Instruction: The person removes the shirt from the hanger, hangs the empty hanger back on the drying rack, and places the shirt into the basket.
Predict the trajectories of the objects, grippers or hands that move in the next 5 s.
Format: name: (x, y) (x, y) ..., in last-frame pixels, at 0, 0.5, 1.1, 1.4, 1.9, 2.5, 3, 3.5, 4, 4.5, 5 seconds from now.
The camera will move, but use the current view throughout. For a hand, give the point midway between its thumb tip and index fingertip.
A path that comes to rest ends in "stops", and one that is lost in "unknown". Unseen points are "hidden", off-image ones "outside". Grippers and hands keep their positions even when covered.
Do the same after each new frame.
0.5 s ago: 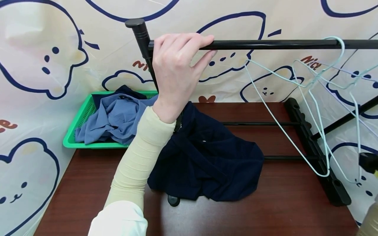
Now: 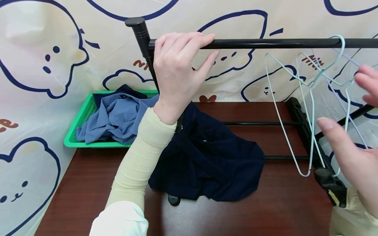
navy blue shirt: (207, 159) (207, 159) (205, 156) (203, 157) (206, 142) (202, 142) (198, 143) (172, 133) (114, 99) (115, 111) (125, 115)
left hand: (212, 42) (212, 75) (195, 156) (184, 154) (189, 131) (192, 145) (191, 144) (156, 137) (95, 98) (98, 95) (124, 114)

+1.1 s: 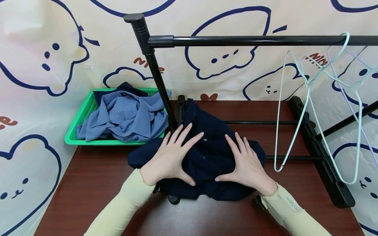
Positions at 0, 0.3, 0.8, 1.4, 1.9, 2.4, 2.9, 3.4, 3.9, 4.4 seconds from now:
navy blue shirt: (206, 156) (204, 156) (206, 141) (203, 141) (198, 142) (171, 133) (113, 97) (115, 109) (125, 114) (125, 114)
left hand: (195, 156) (184, 153) (189, 130) (193, 145) (191, 143) (155, 137) (93, 96) (98, 94) (124, 112) unknown
right hand: (218, 156) (218, 152) (221, 123) (206, 130) (201, 130) (172, 126) (125, 86) (124, 100) (132, 122) (134, 123)

